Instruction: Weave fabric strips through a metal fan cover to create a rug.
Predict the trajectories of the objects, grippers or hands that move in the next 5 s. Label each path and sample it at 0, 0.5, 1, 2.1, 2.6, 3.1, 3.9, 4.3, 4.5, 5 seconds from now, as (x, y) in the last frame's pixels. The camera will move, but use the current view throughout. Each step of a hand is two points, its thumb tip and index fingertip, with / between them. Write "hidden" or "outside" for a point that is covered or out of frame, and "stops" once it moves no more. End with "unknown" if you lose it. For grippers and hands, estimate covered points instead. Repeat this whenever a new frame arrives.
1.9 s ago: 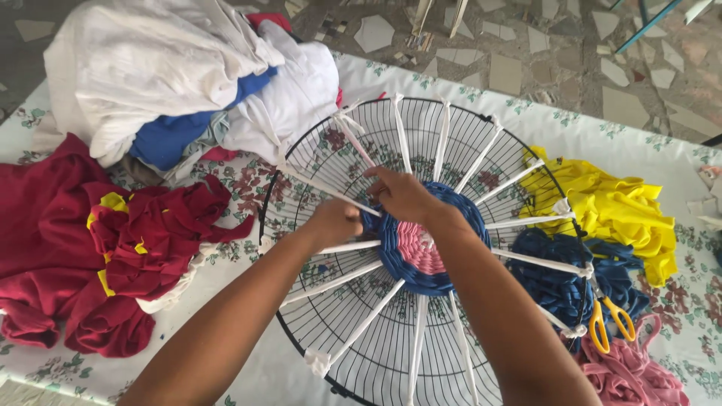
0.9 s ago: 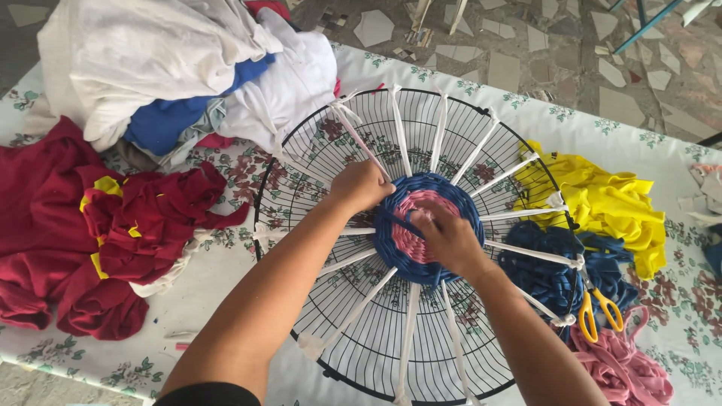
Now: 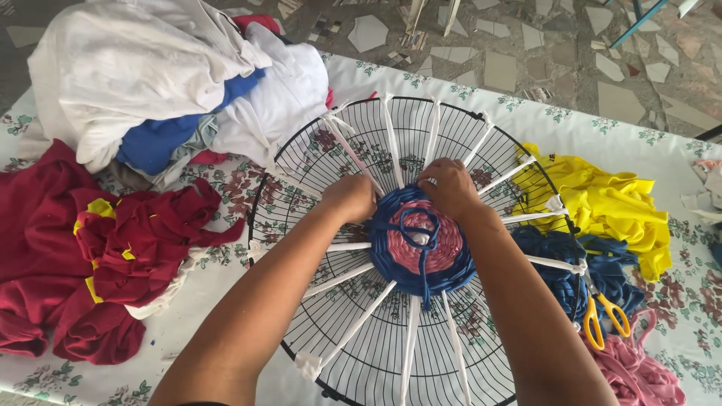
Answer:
blue fabric strip: (420, 242) (423, 243) (403, 239) (352, 245) (364, 245) (416, 267) (464, 248) (458, 253) (452, 258) (438, 272)
left hand: (371, 203)/(366, 207) (363, 197)/(355, 202) (368, 205)/(367, 214) (373, 207)/(380, 203) (374, 210)/(380, 202) (365, 215)/(353, 188) (370, 243)/(364, 247) (372, 242)/(365, 244) (368, 232)/(364, 236) (382, 241)/(377, 238)
right hand: (419, 182)/(418, 178) (410, 183)/(413, 182) (415, 270)/(404, 248) (355, 277)/(351, 270) (375, 270)/(370, 270) (443, 270)/(432, 259) (401, 288)/(398, 254) (402, 294)/(402, 284) (407, 300)/(406, 298) (448, 275)/(448, 265)

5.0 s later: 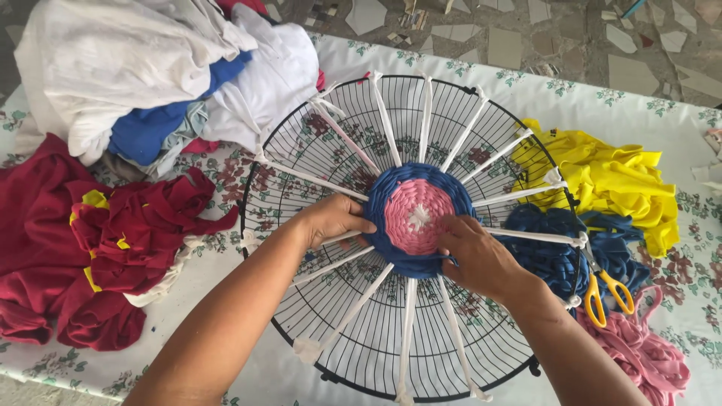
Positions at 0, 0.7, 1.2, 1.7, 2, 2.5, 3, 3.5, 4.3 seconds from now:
black wire fan cover with woven rug: (419, 218) (418, 214) (418, 215) (417, 216) (415, 210) (419, 211) (410, 210) (401, 211) (404, 208)
blue fabric strip: (434, 259) (438, 233) (412, 255) (413, 268) (461, 249) (468, 277) (496, 260) (468, 241) (484, 239)
left hand: (377, 231)/(373, 227) (376, 243)/(371, 231) (372, 242)/(371, 235) (371, 242)/(370, 235) (373, 242)/(371, 229) (370, 238)/(365, 226) (358, 230)/(358, 221) (349, 236)/(350, 225) (408, 267)/(406, 266)
right hand: (445, 262)/(445, 251) (422, 255)/(413, 246) (410, 304)/(409, 299) (439, 287)/(431, 279) (493, 235)/(491, 232) (462, 271)/(482, 249) (543, 254)/(547, 268) (497, 236)/(499, 236) (537, 235)/(526, 226)

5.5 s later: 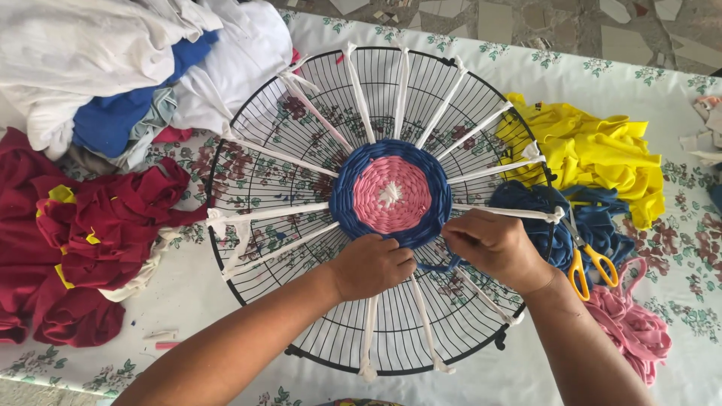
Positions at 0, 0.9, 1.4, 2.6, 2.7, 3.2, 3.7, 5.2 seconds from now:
blue fabric strip: (444, 266) (425, 264) (475, 198) (457, 208) (457, 208) (457, 219) (456, 209) (456, 222)
left hand: (410, 261)/(405, 265) (404, 261)/(405, 263) (410, 261)/(417, 253) (354, 250)/(344, 251) (348, 249)/(339, 253) (349, 250)/(338, 256) (338, 193)/(332, 207) (361, 197)/(358, 194)
right hand: (448, 237)/(443, 229) (433, 263)/(431, 259) (506, 170)/(504, 163) (418, 252)/(427, 258) (423, 252)/(434, 260) (446, 253)/(458, 259) (399, 253)/(400, 242) (425, 190)/(441, 155)

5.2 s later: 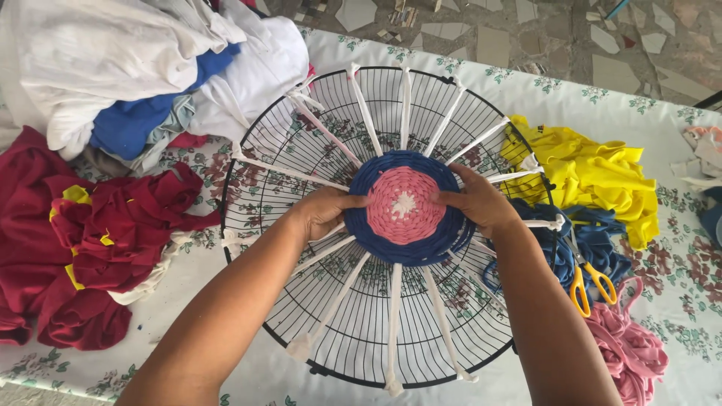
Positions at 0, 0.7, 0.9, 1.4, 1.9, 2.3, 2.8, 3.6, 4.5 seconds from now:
blue fabric strip: (466, 233) (466, 233) (466, 233) (462, 221) (470, 207) (468, 218) (479, 223) (469, 225) (477, 162)
left hand: (368, 202)/(364, 199) (374, 202)/(365, 204) (362, 210)/(332, 208) (415, 253)/(440, 240) (419, 255)/(421, 260) (443, 223)/(446, 224) (463, 213)/(470, 212) (465, 214)/(460, 216) (477, 126)/(478, 128)
right hand: (433, 198)/(449, 166) (467, 207)/(465, 170) (478, 225)/(458, 198) (464, 226)/(462, 217) (493, 199)/(491, 193) (495, 215)/(486, 200) (495, 216)/(492, 202) (470, 212)/(479, 218) (474, 150)/(481, 141)

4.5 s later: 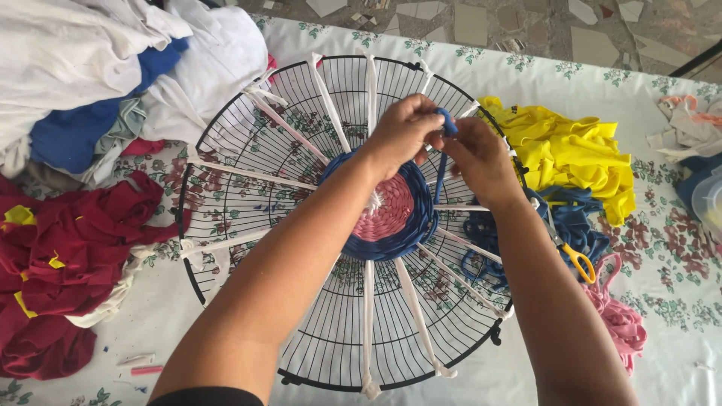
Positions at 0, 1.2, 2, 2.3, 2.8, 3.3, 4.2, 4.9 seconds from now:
black wire fan cover with woven rug: (373, 203) (373, 207) (373, 204) (373, 204) (373, 204) (380, 214) stops
blue fabric strip: (443, 152) (458, 143) (425, 151) (402, 129) (396, 139) (381, 126) (372, 156) (354, 166)
left hand: (441, 116)/(443, 117) (427, 165)/(426, 162) (413, 151)/(415, 144) (384, 118)/(387, 112) (371, 112)/(379, 106) (379, 133)/(365, 125) (353, 139)/(356, 145) (344, 168)/(347, 167)
right hand: (441, 140)/(447, 130) (488, 96)/(484, 99) (425, 148)/(418, 136) (442, 157)/(444, 159) (420, 155)/(422, 142) (397, 139)/(399, 137) (422, 146)/(425, 143) (407, 174)/(405, 175)

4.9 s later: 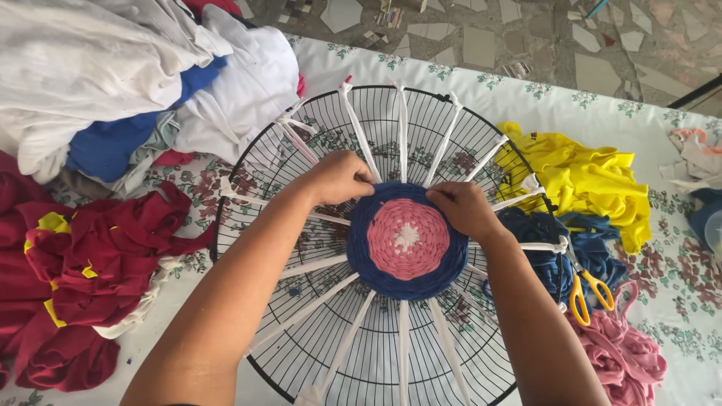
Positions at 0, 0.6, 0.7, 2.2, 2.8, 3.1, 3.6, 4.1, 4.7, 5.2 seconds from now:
blue fabric strip: (381, 187) (387, 178) (386, 175) (401, 170) (405, 172) (405, 173) (411, 180) (405, 188) (401, 186) (408, 187)
yellow-handled scissors: (582, 280) (582, 280) (582, 280) (582, 280) (582, 280) (582, 280) (582, 280) (580, 274) (586, 262) (433, 231)
left hand: (370, 188)/(373, 187) (378, 179)/(377, 169) (387, 175)/(383, 166) (396, 175)/(391, 144) (402, 184)/(401, 177) (398, 182)/(400, 177) (408, 186)/(410, 178) (400, 191)/(401, 187) (404, 197)/(402, 196) (410, 198)/(410, 196)
right hand: (432, 195)/(429, 196) (390, 183)/(388, 160) (382, 183)/(384, 160) (401, 179)/(400, 177) (408, 177)/(409, 176) (404, 178)/(403, 174) (415, 183)/(419, 177) (572, 273)/(577, 259) (551, 272)/(575, 242) (433, 255)/(429, 217)

